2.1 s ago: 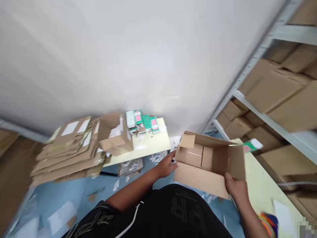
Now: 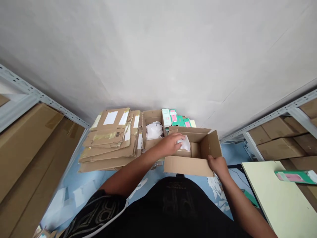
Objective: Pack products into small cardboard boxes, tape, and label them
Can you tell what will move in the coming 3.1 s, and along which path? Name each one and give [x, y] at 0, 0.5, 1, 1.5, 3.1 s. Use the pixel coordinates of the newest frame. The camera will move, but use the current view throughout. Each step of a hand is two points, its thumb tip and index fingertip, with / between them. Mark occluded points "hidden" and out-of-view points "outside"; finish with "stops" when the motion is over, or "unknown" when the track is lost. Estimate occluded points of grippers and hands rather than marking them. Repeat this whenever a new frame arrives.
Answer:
small cardboard shipping box: [192, 152] [192, 159] [203, 161] [220, 158] [302, 198]
crumpled white packing paper: [184, 143] [196, 160] [199, 161] [216, 157] [301, 200]
green and white product carton: [296, 177] [296, 177] [296, 177] [296, 177] [289, 166]
left hand: [181, 143]/[185, 140] [191, 163]/[198, 160] [203, 160]/[207, 156] [218, 151]/[219, 148] outside
right hand: [209, 155]/[209, 157] [212, 166]/[212, 167] [224, 165]/[223, 168] [243, 165]/[240, 165] outside

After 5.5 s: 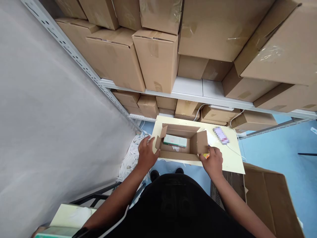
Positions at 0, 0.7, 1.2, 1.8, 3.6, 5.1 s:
small cardboard shipping box: [181, 143] [177, 147] [173, 164] outside hidden outside
green and white product carton: [175, 141] [176, 145] [165, 173] outside hidden outside
left hand: [159, 149]/[155, 138] [166, 154]/[164, 152] [154, 189]/[156, 182] outside outside outside
right hand: [200, 152]/[205, 147] [194, 150]/[195, 150] [185, 164]/[186, 160] outside unknown

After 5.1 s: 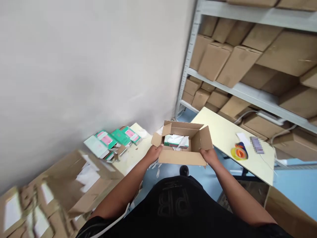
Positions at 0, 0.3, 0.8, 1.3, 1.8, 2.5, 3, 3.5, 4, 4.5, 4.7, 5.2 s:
small cardboard shipping box: [181, 143] [206, 136] [225, 125] [222, 123] [225, 118] [224, 121] [227, 117] [224, 115] [224, 115] [224, 115] [224, 115] [225, 118]
white packing paper sheet: [178, 140] [203, 132] [225, 122] [223, 119] [226, 116] hidden hidden hidden hidden hidden hidden hidden
green and white product carton: [173, 142] [198, 133] [220, 123] [222, 121] hidden hidden hidden hidden hidden hidden hidden hidden
blue and orange tape dispenser: [240, 152] [240, 152] [240, 152] [240, 152] [240, 152] [235, 151] [247, 133] [224, 115] [226, 114] [226, 115] [225, 115] [230, 115]
left hand: [164, 144]/[164, 144] [190, 132]/[188, 134] [215, 120]/[211, 115] [212, 117]/[216, 113] [216, 106]/[216, 104] [216, 117]/[218, 119] [223, 108]/[221, 114] [220, 112]/[219, 114] [207, 108]/[207, 111] [207, 116]/[205, 117] [209, 112]/[210, 110] [215, 117]/[218, 112]
right hand: [200, 149]/[201, 154] [221, 144]/[224, 154] [238, 134]/[238, 133] [238, 137]/[235, 130] [235, 128]/[236, 129] [240, 148]/[242, 150] [251, 131]/[255, 128] [231, 117]/[230, 111] [233, 117]/[232, 112] [233, 119]/[231, 115] [233, 119]/[231, 115] [237, 120]/[233, 114]

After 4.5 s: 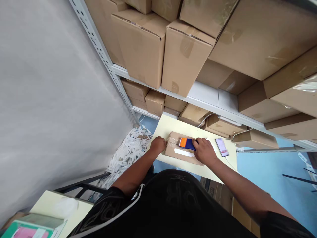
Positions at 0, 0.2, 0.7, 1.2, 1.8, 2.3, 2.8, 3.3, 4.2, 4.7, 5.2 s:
small cardboard shipping box: [184, 149] [184, 149] [186, 149] [187, 147] [186, 147] [181, 147] [182, 147] [185, 145] [183, 142] stops
blue and orange tape dispenser: [187, 143] [186, 143] [192, 144] [223, 157] [211, 165] [210, 164] [210, 164] [204, 164] [209, 172] [193, 184] [186, 173]
left hand: [166, 142]/[164, 142] [166, 139]/[168, 133] [175, 147]/[178, 137] [174, 147]/[177, 137] [169, 143]/[169, 134] [167, 156]/[167, 147] [167, 150]/[167, 147] [178, 151]/[178, 151] [208, 157]/[206, 160] unknown
right hand: [195, 149]/[193, 141] [195, 149]/[192, 142] [201, 150]/[194, 140] [228, 162]/[221, 153] [214, 166]/[212, 162] [201, 168]/[201, 158] [200, 156]/[198, 156] [206, 166]/[209, 164] [210, 175]/[213, 171] [194, 187]/[197, 184] [186, 176]/[189, 173]

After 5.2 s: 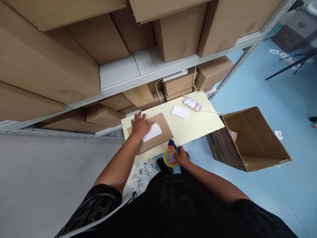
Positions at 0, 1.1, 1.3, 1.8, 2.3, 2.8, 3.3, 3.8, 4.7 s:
small cardboard shipping box: [150, 134] [147, 135] [143, 143] [147, 138] [141, 137] [136, 137] [137, 133] stops
blue and orange tape dispenser: [171, 154] [171, 146] [170, 137] [169, 149] [165, 135] [163, 135] [170, 158] [168, 146] [180, 137]
left hand: [153, 120]/[148, 116] [161, 156]/[154, 141] [157, 157]/[156, 142] [163, 147]/[154, 133] [152, 153]/[149, 140] [152, 157]/[150, 141] [154, 141]/[151, 130] [155, 140]/[152, 130] [131, 143]/[127, 137]
right hand: [175, 155]/[177, 150] [175, 149]/[176, 143] [174, 138]/[174, 132] [174, 151]/[175, 146] [170, 139]/[170, 133] [165, 134]/[167, 131] [174, 155]/[172, 150] [168, 145]/[163, 140] [184, 135]/[181, 128]

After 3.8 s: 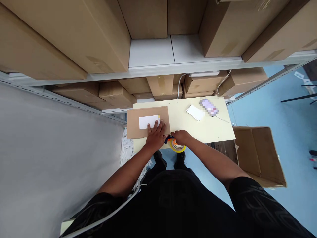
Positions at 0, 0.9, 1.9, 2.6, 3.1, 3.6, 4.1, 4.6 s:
small cardboard shipping box: [149, 122] [151, 122] [153, 122] [154, 122] [160, 121] [156, 122] stops
blue and orange tape dispenser: [176, 143] [195, 139] [158, 54] stops
left hand: [167, 135]/[167, 124] [142, 132]/[140, 124] [136, 133]/[132, 124] [137, 143]/[135, 132] [139, 134]/[138, 123] [166, 128]/[169, 124] [206, 117]/[202, 114] [198, 118]/[197, 117]
right hand: [176, 142]/[172, 136] [199, 138]/[197, 130] [162, 55]/[166, 53] [173, 132]/[169, 130] [178, 118]/[175, 122] [194, 133]/[190, 136] [212, 132]/[208, 133] [213, 132]/[210, 134]

